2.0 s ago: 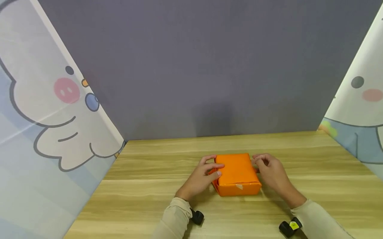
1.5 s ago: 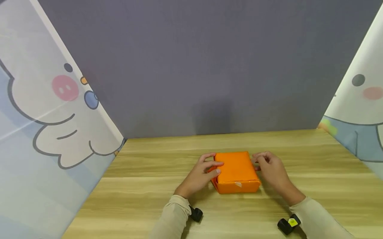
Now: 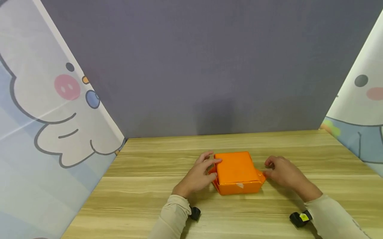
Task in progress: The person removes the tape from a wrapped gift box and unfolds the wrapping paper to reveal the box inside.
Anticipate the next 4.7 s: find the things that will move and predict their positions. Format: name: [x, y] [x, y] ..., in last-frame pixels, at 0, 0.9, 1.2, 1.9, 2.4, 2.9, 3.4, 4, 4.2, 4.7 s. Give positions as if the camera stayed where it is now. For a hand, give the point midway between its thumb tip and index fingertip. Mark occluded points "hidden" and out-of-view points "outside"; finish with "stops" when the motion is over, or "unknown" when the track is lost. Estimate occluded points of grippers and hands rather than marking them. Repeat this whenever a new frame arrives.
left hand: [220, 170] [222, 174] [221, 175] [223, 175] [223, 176] [222, 177] [221, 178] [221, 178] [221, 177] [224, 171]
right hand: [268, 173] [266, 160] [265, 159] [261, 154] [254, 156] [247, 164] [250, 165] stops

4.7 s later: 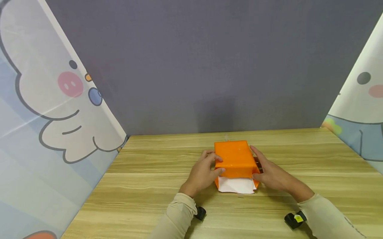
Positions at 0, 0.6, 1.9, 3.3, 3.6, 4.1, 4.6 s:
orange wrapping paper with white underside: [236, 166] [233, 165] [218, 164] [215, 165] [214, 165] [216, 165] [219, 164]
left hand: [225, 169] [215, 157] [182, 151] [199, 172] [211, 172] [221, 167] [221, 168]
right hand: [253, 163] [248, 166] [249, 166] [249, 166] [248, 165] [247, 163] [258, 155]

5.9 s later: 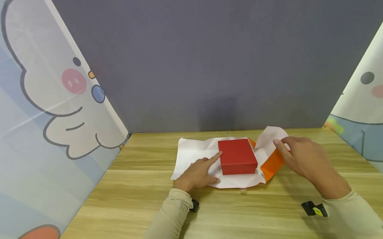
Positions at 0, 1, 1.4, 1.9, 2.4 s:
orange wrapping paper with white underside: [230, 175] [242, 175] [242, 175] [243, 177] [243, 178]
left hand: [222, 169] [220, 169] [199, 172] [190, 171] [190, 170]
right hand: [282, 148] [291, 169] stops

